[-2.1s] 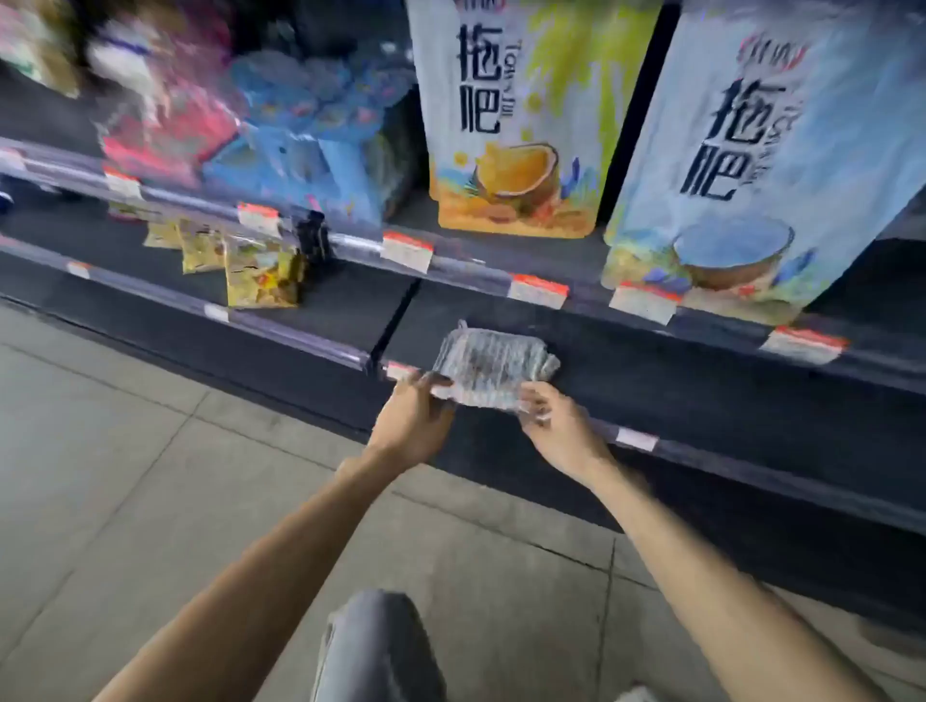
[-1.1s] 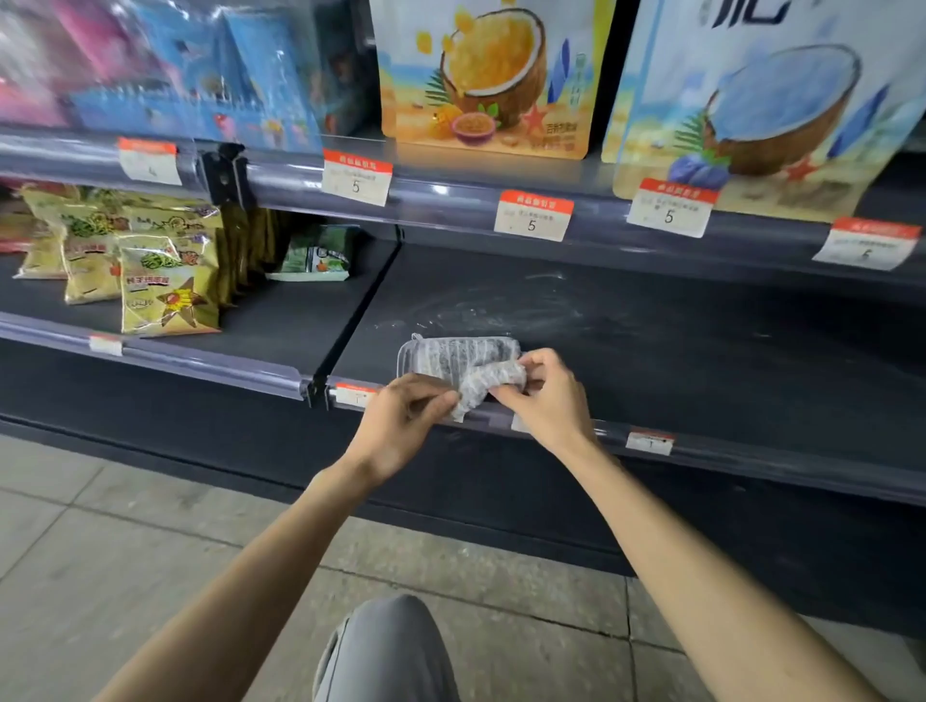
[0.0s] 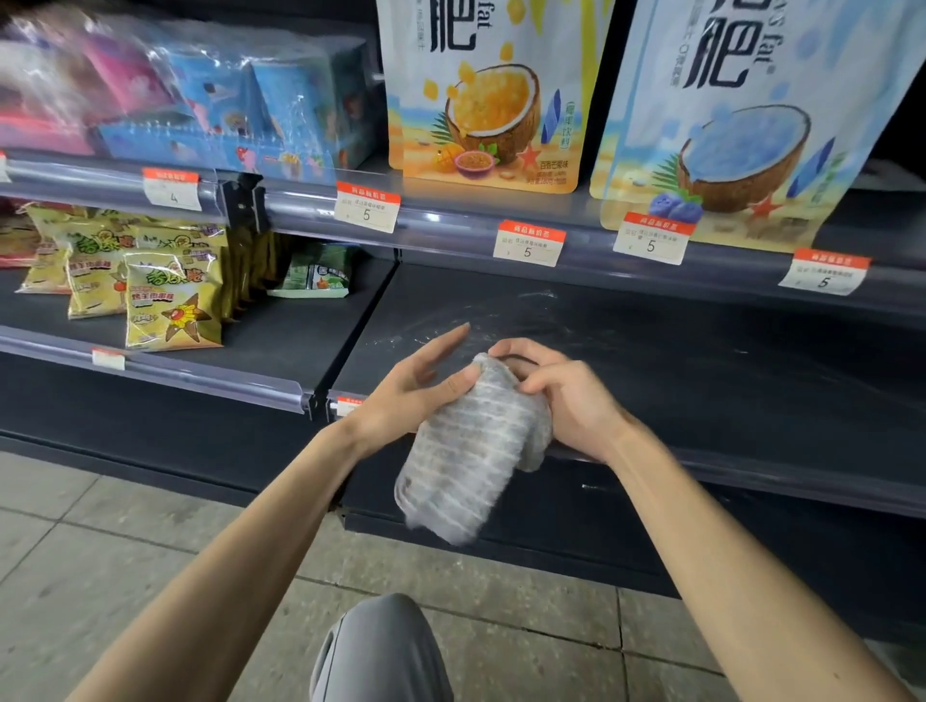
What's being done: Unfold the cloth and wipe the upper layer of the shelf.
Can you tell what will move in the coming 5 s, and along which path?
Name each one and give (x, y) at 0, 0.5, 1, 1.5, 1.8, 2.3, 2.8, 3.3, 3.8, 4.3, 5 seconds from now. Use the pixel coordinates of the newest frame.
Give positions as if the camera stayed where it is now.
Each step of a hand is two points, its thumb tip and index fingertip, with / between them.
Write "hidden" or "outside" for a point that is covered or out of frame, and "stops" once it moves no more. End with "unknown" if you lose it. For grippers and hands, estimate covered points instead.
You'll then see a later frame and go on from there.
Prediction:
gray striped cleaning cloth: (472, 446) (444, 449) (441, 435) (428, 386) (422, 398) (427, 366) (427, 368) (458, 332) (468, 347) (506, 324) (598, 370)
left hand: (482, 372)/(474, 327) (435, 393)/(423, 406) (381, 360)/(367, 357) (391, 352)/(365, 319) (406, 376)/(394, 362) (416, 363)/(403, 334) (397, 362)/(400, 330) (451, 311)/(443, 285) (456, 327)/(440, 303) (502, 305)/(488, 282) (594, 345)/(578, 321)
right hand: (521, 396)/(489, 364) (480, 436)/(477, 418) (478, 424)/(482, 413) (490, 344)/(499, 328) (441, 388)/(451, 371) (440, 375)/(448, 348) (444, 378)/(448, 350) (463, 354)/(471, 327) (489, 360)/(491, 335) (512, 343)/(520, 319) (621, 387)/(622, 363)

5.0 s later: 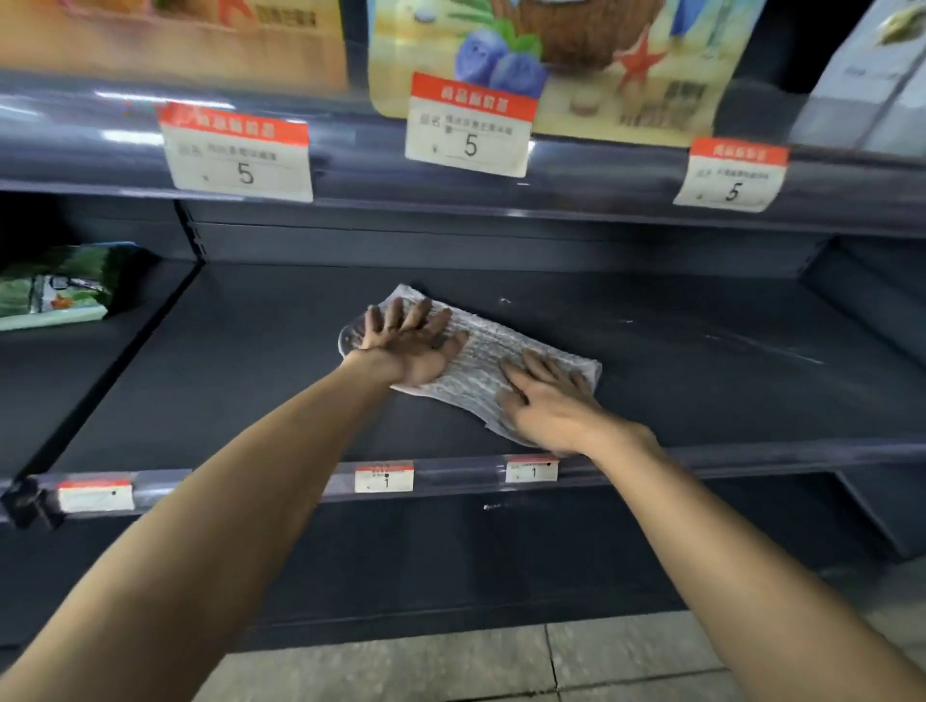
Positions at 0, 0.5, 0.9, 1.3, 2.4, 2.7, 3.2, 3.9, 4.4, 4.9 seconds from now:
gray striped cleaning cloth: (475, 368) (320, 379) (403, 355) (473, 383) (578, 377) (628, 384) (592, 307) (622, 351) (729, 393) (761, 399)
left hand: (466, 337)/(446, 310) (310, 357)/(283, 322) (394, 343)/(369, 315) (466, 361)/(435, 326) (573, 362)/(523, 332) (623, 362)/(570, 333) (587, 298)/(545, 277) (620, 345)/(565, 325) (745, 396)/(673, 366) (772, 404)/(690, 375)
right hand: (502, 385)/(501, 354) (340, 395)/(346, 358) (426, 372)/(429, 339) (507, 402)/(503, 364) (615, 393)/(596, 356) (672, 400)/(647, 365) (627, 317)/(610, 294) (656, 356)/(633, 327) (771, 406)/(734, 371) (809, 390)/(771, 368)

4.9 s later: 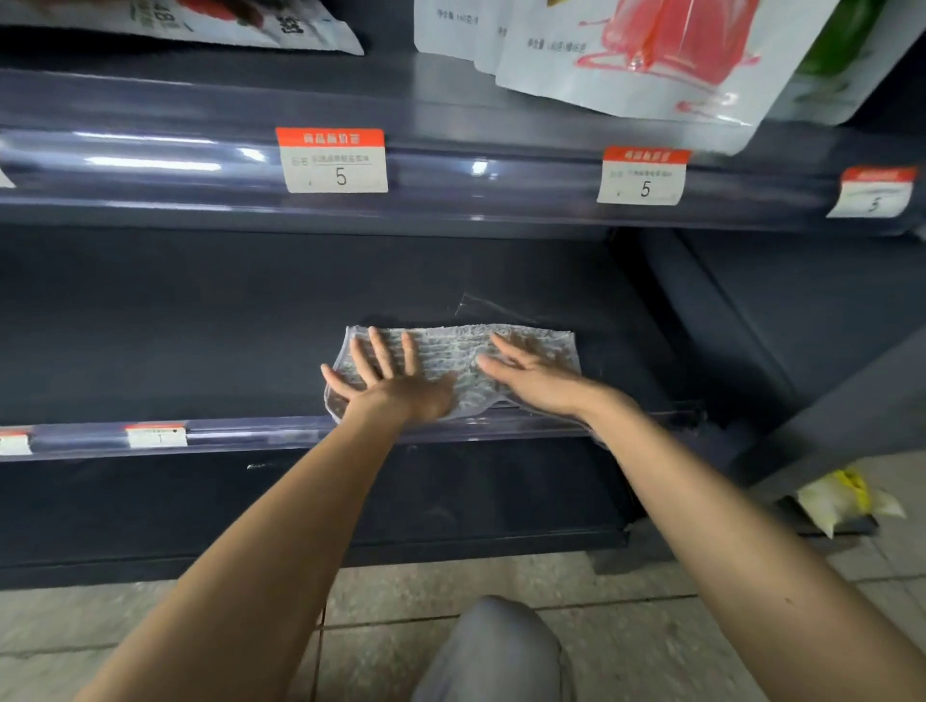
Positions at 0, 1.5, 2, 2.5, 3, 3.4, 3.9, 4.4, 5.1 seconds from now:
gray striped cleaning cloth: (457, 368) (490, 260) (560, 281) (575, 353) (423, 363) (327, 366) (474, 362) (590, 330) (476, 356)
left hand: (458, 373)/(409, 342) (489, 261)/(468, 241) (558, 283)/(536, 256) (578, 359)/(546, 318) (415, 380)/(390, 336) (321, 383)/(296, 339) (474, 373)/(441, 331) (593, 332)/(569, 299) (471, 364)/(443, 319)
right hand: (477, 359)/(485, 336) (505, 260)/(514, 238) (572, 284)/(583, 264) (595, 358)/(602, 327) (435, 365)/(449, 352) (341, 377)/(358, 339) (493, 373)/(502, 334) (609, 337)/(624, 314) (497, 366)/(503, 328)

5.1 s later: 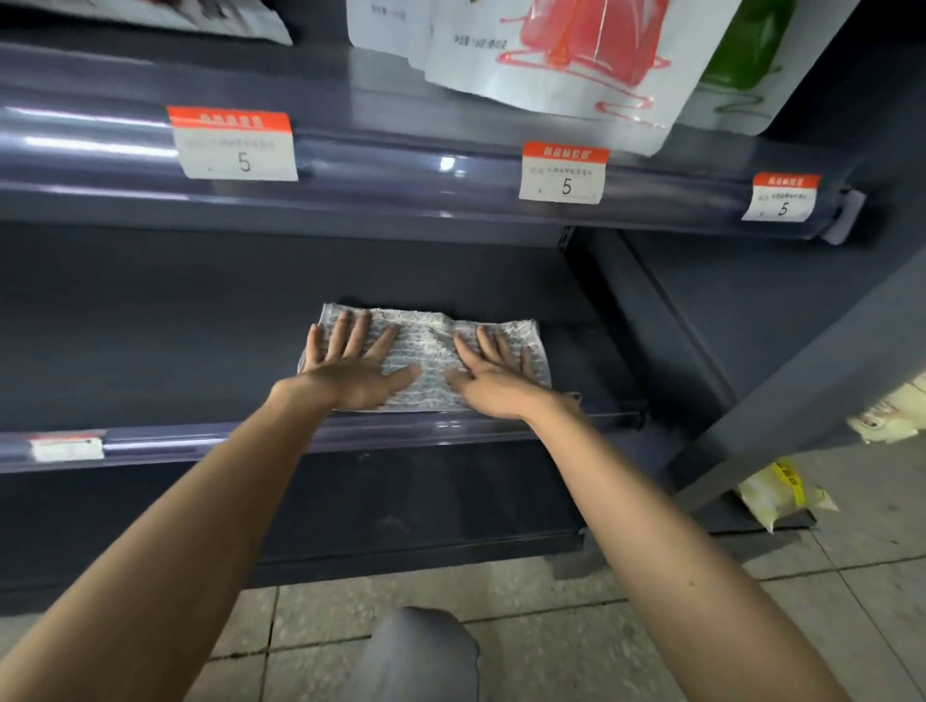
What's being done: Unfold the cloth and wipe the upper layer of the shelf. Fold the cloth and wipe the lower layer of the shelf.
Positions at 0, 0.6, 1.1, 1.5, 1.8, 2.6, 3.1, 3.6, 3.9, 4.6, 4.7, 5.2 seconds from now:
gray striped cleaning cloth: (428, 360) (280, 369) (372, 367) (507, 354) (517, 358) (17, 380) outside outside outside outside outside outside
left hand: (422, 369)/(396, 324) (261, 392)/(244, 345) (362, 388)/(333, 350) (501, 364)/(474, 324) (505, 367)/(478, 325) outside outside outside outside outside outside outside
right hand: (449, 370)/(456, 333) (283, 388)/(314, 351) (387, 383)/(402, 347) (522, 362)/(535, 331) (529, 367)/(542, 336) (11, 412)/(72, 353) outside outside outside outside outside outside

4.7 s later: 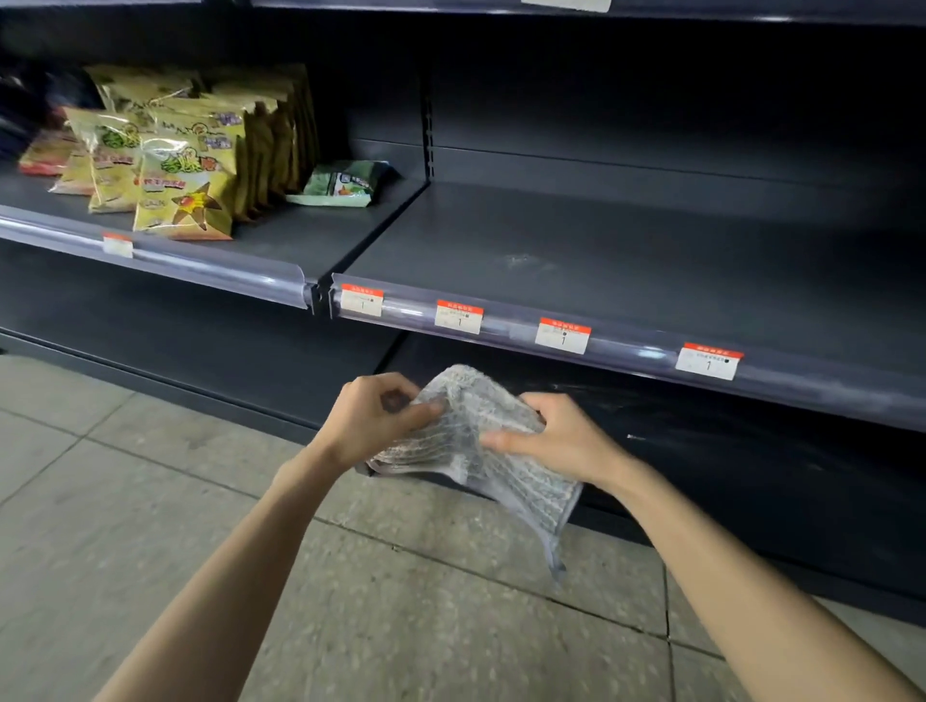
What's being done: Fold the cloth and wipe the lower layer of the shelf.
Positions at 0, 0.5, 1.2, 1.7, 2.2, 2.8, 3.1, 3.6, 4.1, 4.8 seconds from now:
gray striped cleaning cloth: (470, 441) (465, 415) (501, 423) (514, 394) (532, 384) (531, 395) (503, 336) (587, 309) (552, 302) (464, 250)
left hand: (443, 407)/(424, 411) (454, 371)/(458, 365) (457, 339)/(419, 338) (503, 346)/(487, 345) (506, 352)/(507, 349) (508, 357)/(500, 361) (478, 289)/(461, 245) (544, 271)/(533, 282) (427, 253)/(429, 254) (360, 267)/(355, 245)
right hand: (479, 441)/(502, 435) (485, 380)/(482, 381) (525, 318)/(508, 318) (570, 309)/(542, 310) (601, 295)/(572, 308) (587, 301)/(577, 294) (559, 302)/(579, 252) (635, 255)/(645, 226) (535, 283)/(538, 258) (439, 243)/(441, 222)

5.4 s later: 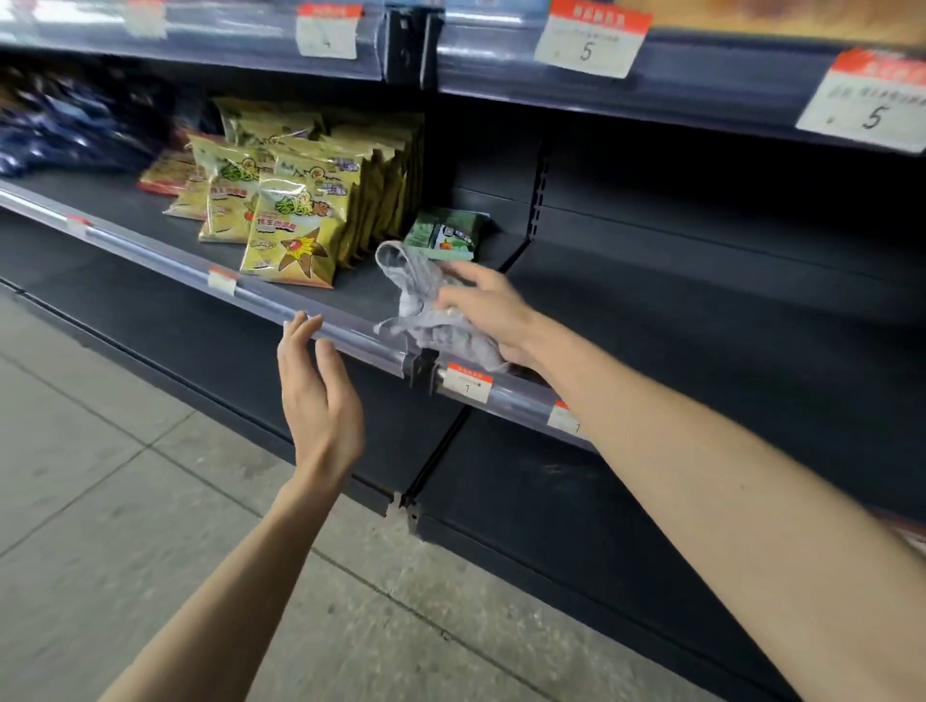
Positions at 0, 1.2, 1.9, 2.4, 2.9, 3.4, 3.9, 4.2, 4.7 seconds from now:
gray striped cleaning cloth: (434, 311) (525, 593) (484, 520) (575, 492) (523, 501) (671, 501) (619, 527) (655, 508) (849, 590)
left hand: (319, 343)/(321, 316) (509, 504)/(490, 534) (519, 507)/(498, 464) (629, 496)/(600, 450) (575, 506)/(537, 458) (728, 511)/(688, 463) (674, 536)/(636, 483) (712, 515)/(668, 465) outside/(875, 548)
right hand: (436, 304)/(426, 272) (564, 559)/(537, 548) (542, 549)/(548, 507) (658, 573)/(664, 539) (673, 619)/(671, 578) (812, 684)/(808, 641) (793, 689)/(792, 644) outside/(867, 655) outside

